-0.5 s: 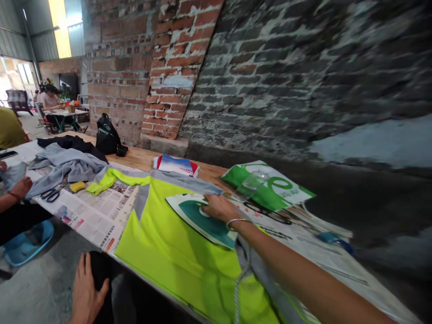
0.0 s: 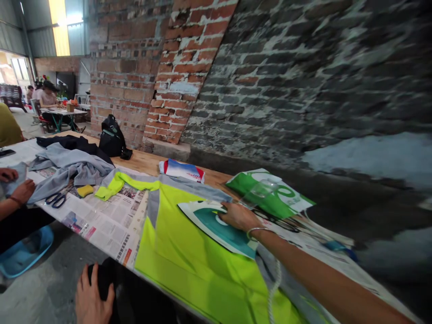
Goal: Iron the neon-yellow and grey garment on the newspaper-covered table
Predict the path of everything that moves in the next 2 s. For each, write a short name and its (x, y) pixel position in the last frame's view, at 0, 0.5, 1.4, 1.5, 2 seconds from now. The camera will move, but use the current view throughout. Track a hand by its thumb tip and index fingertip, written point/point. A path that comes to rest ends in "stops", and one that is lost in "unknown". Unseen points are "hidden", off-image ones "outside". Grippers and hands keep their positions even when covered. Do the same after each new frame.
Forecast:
left hand: (104, 281)/(95, 264) (102, 278)/(93, 263) (84, 280)/(67, 266) (85, 279)/(68, 266) (93, 277)/(78, 264)

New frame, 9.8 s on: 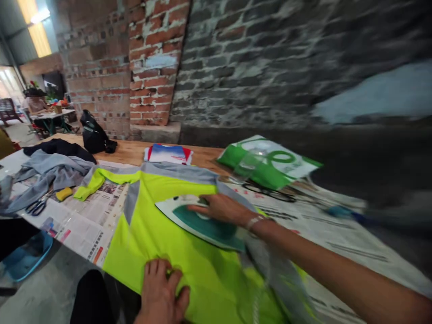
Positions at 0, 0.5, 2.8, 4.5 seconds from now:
teal and white iron: (199, 221) hidden (199, 205) (198, 213)
left hand: (186, 287)/(183, 274) (184, 284)/(184, 273) (185, 285)/(184, 276) (65, 204)/(68, 207)

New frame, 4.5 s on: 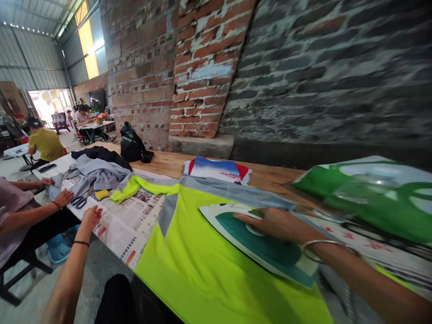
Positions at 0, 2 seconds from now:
teal and white iron: (258, 240) (243, 245)
left hand: (104, 200)/(106, 203) (207, 287)/(194, 264)
right hand: (235, 213)/(257, 226) (222, 221)/(239, 227)

